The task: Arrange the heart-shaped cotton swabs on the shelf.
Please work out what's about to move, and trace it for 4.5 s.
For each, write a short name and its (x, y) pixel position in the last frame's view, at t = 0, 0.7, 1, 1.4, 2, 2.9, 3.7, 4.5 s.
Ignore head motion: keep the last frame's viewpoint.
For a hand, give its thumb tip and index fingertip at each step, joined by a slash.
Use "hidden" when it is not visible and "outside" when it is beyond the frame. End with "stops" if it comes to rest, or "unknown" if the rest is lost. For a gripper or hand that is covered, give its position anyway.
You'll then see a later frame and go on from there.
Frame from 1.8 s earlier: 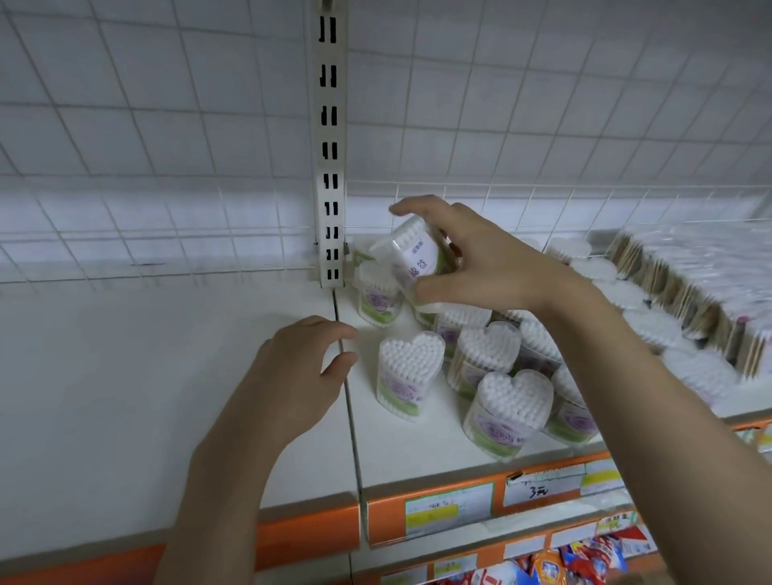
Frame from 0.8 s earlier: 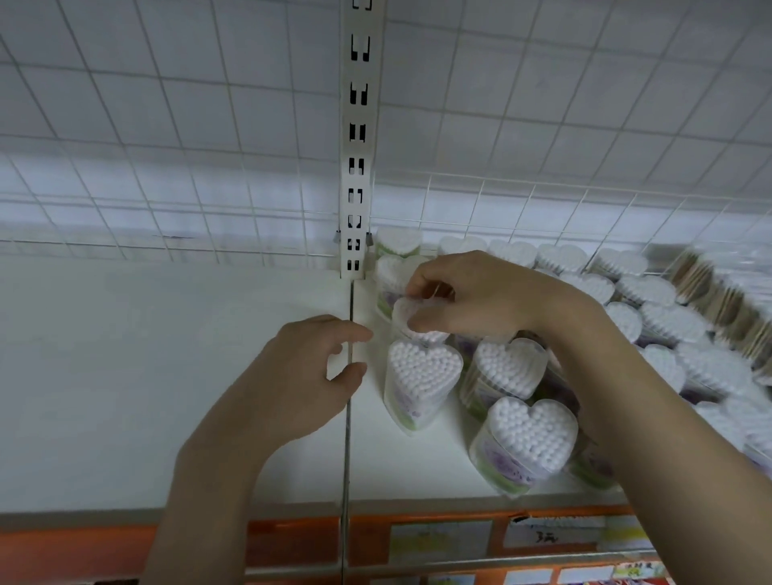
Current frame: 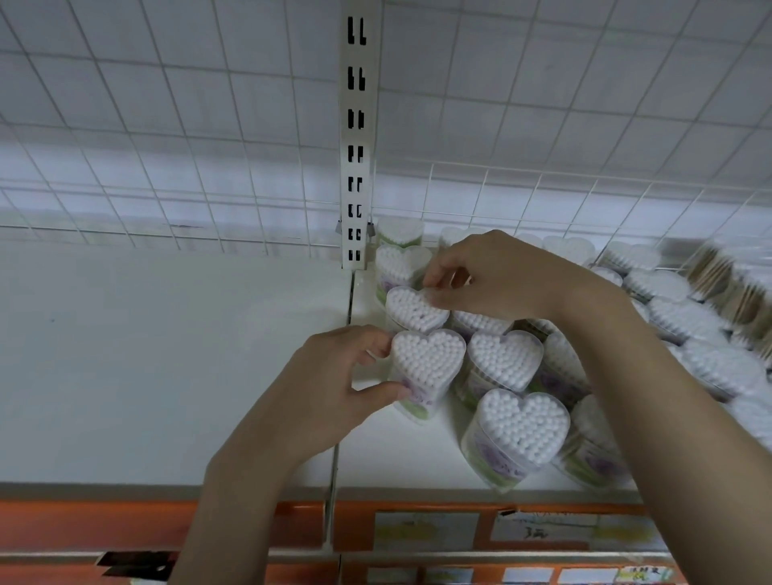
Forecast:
heart-shaped cotton swab box: (398, 234) (398, 234) (398, 234) (398, 234) (394, 229) (403, 188) (416, 194) (403, 224)
left hand: (419, 392)/(405, 352) (359, 251)/(373, 243) (398, 250)/(405, 243) (415, 260)/(412, 248) (409, 257)/(407, 239) (377, 242)/(360, 217) (352, 253)/(340, 229) (336, 277)/(326, 258)
right hand: (424, 294)/(420, 293) (461, 228)/(435, 236) (444, 208)/(422, 208) (403, 215)/(400, 207) (395, 245)/(410, 225) (413, 161)/(385, 130) (395, 214)/(409, 159) (393, 234)/(399, 197)

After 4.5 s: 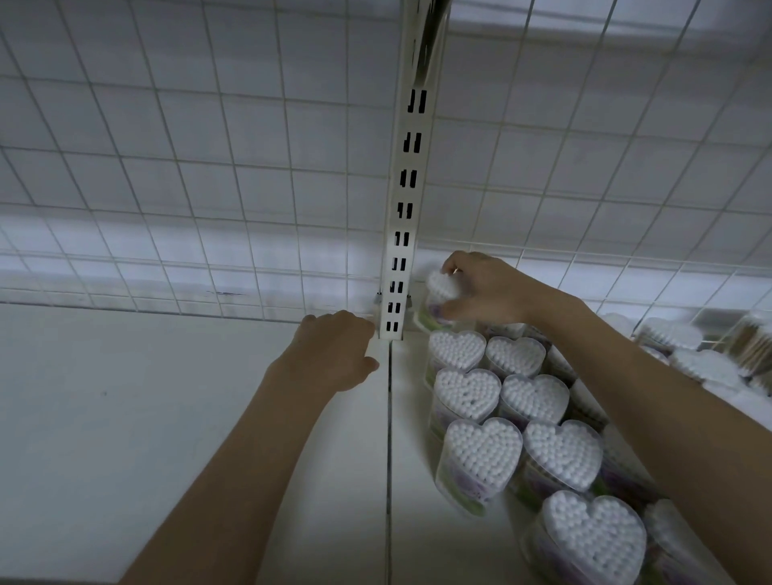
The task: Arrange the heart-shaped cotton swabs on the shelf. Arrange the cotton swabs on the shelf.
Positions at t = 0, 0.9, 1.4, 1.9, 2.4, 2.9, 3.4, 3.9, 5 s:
heart-shaped cotton swab box: (442, 299) (441, 321) (451, 319) stops
left hand: (378, 353)/(366, 332) (395, 374)/(386, 357) (397, 382)/(385, 375) (495, 371)/(487, 337) outside outside outside outside outside
right hand: (435, 312)/(438, 274) (439, 319)/(433, 298) (448, 301)/(446, 273) (604, 391)/(589, 343) outside outside outside outside outside

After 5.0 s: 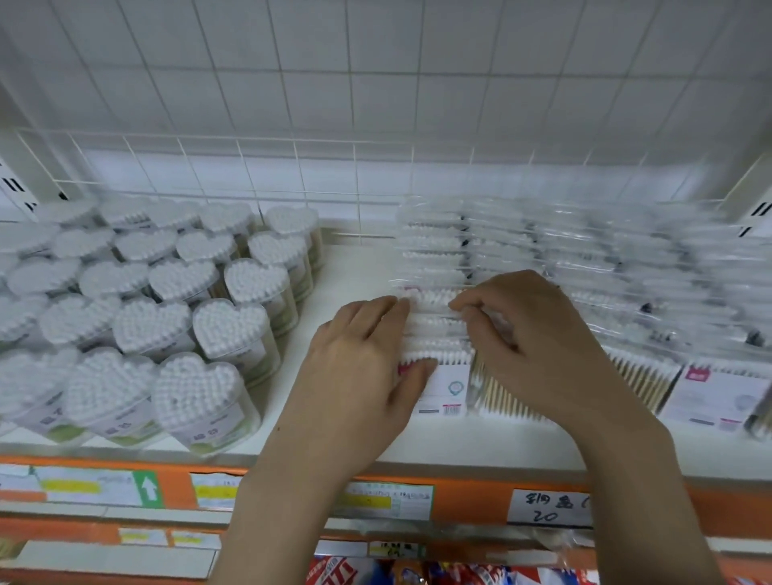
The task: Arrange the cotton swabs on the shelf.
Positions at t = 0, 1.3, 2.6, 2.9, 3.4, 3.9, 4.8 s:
packet of wooden cotton swabs: (432, 302) (460, 255) (444, 297) stops
left hand: (428, 363)/(404, 305) (414, 362)/(410, 334) (413, 312)/(406, 285) (415, 302)/(414, 282) (418, 297)/(414, 306) (418, 292)/(415, 296) (412, 271)/(408, 289)
right hand: (467, 310)/(449, 311) (508, 209)/(489, 213) (459, 264)/(430, 253) (481, 257)/(451, 249) (468, 261)/(441, 260) (472, 234)/(447, 235) (466, 217)/(448, 226)

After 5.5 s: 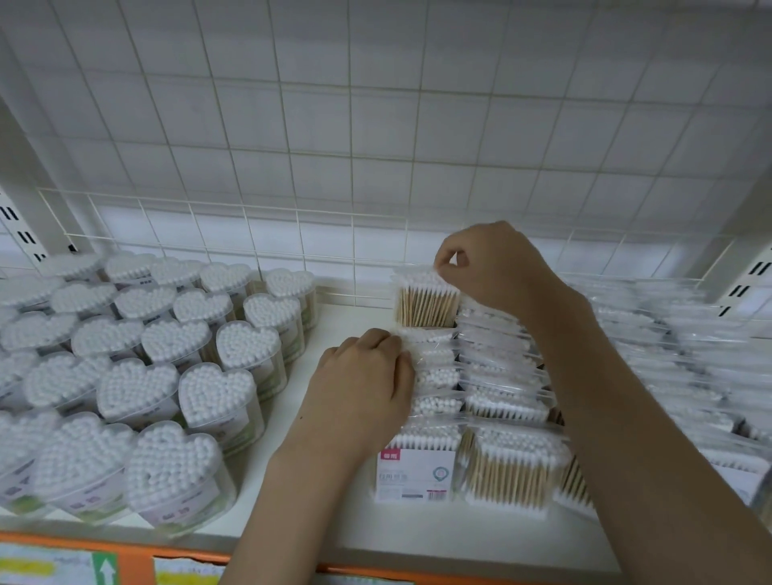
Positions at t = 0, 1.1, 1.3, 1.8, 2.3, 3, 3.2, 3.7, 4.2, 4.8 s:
packet of wooden cotton swabs: (427, 299) (434, 278) (426, 300) (416, 312) (437, 314) stops
packet of wooden cotton swabs: hidden hidden hidden hidden (418, 274) (418, 274) (418, 274) (426, 277) (431, 248) (435, 238)
left hand: (404, 347)/(403, 355) (405, 350)/(403, 359) (406, 348)/(402, 354) (405, 348)/(403, 351) (412, 312)/(403, 315) (411, 298)/(403, 305) (414, 299)/(414, 274) (414, 297)/(410, 311) (415, 297)/(408, 314) (416, 301)/(414, 312)
right hand: (441, 258)/(433, 266) (453, 261)/(450, 253) (441, 287)/(434, 280) (436, 282)/(414, 282) (449, 293)/(429, 305) (446, 267)/(421, 262) (451, 267)/(423, 272) (443, 261)/(433, 263) (451, 215)/(447, 223) (465, 204)/(453, 202)

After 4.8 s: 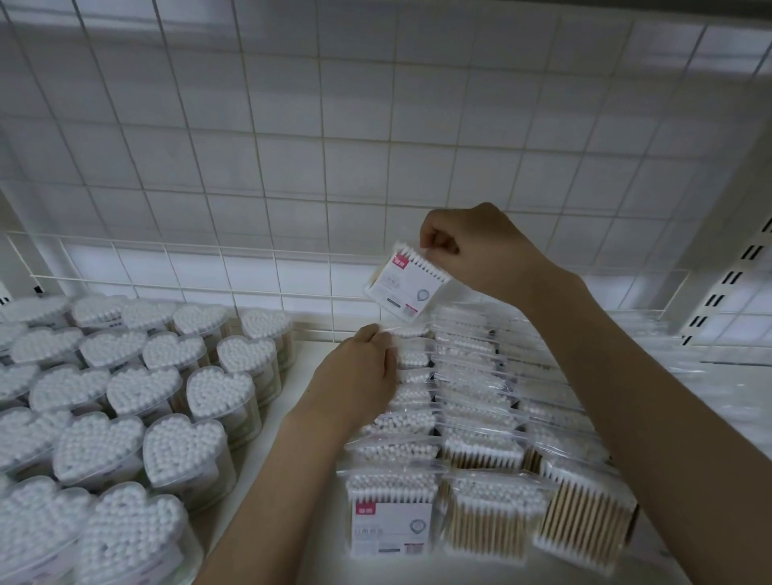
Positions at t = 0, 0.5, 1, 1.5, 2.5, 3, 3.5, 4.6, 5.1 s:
packet of wooden cotton swabs: (407, 282) (401, 286) (399, 309) (400, 320) (408, 322) hidden hidden hidden hidden
packet of wooden cotton swabs: (492, 519) (492, 519) (492, 519) (492, 519) (492, 519) (492, 519) (477, 519) (525, 558) (483, 526)
left hand: (391, 341)/(391, 350) (391, 343)/(386, 356) (391, 343)/(386, 356) (391, 342)/(384, 356) (393, 334)/(382, 329) (449, 403)/(443, 387) (405, 505)/(418, 430) (402, 555)/(402, 466) (434, 565)/(423, 466)
right hand: (436, 246)/(425, 245) (417, 249)/(403, 255) (411, 277)/(396, 285) (412, 298)/(392, 300) (438, 283)/(415, 283) (497, 423)/(484, 413) (464, 492)/(462, 442) outside (530, 527)/(497, 485)

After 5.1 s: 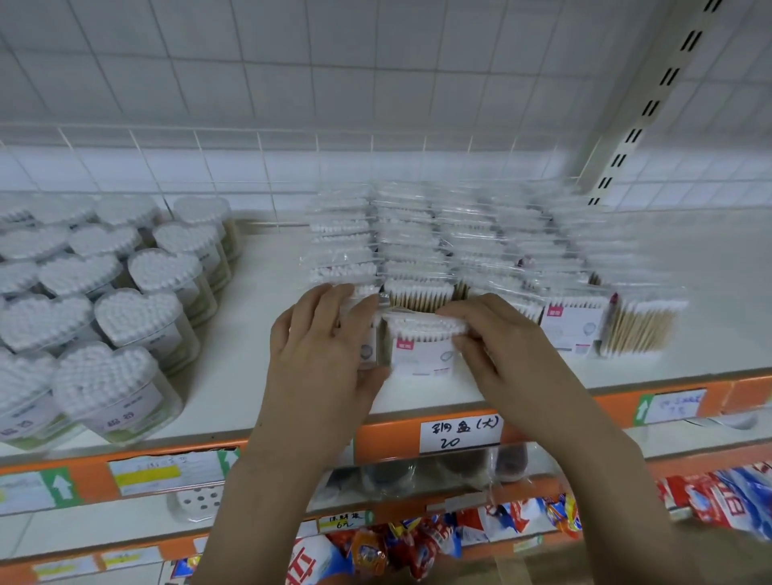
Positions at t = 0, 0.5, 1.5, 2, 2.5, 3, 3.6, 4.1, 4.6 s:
packet of wooden cotton swabs: (419, 296) (419, 296) (454, 265) (427, 260) (412, 290) (424, 292) stops
packet of wooden cotton swabs: (417, 270) (417, 270) (417, 270) (417, 270) (417, 270) (417, 270) (405, 264) (435, 209) (431, 200)
left hand: (384, 376)/(370, 306) (385, 334)/(377, 309) (373, 319)/(382, 312) (374, 324)/(382, 320) (378, 314)/(387, 308) (415, 305)/(396, 291) (393, 299)/(392, 293) stops
right hand: (457, 335)/(432, 310) (461, 281)/(441, 265) (491, 218)/(483, 235) (469, 240)/(470, 217) (429, 278)/(411, 274) (446, 265)/(415, 270) (409, 249)/(398, 250) (466, 184)/(452, 186) (480, 187)/(459, 209)

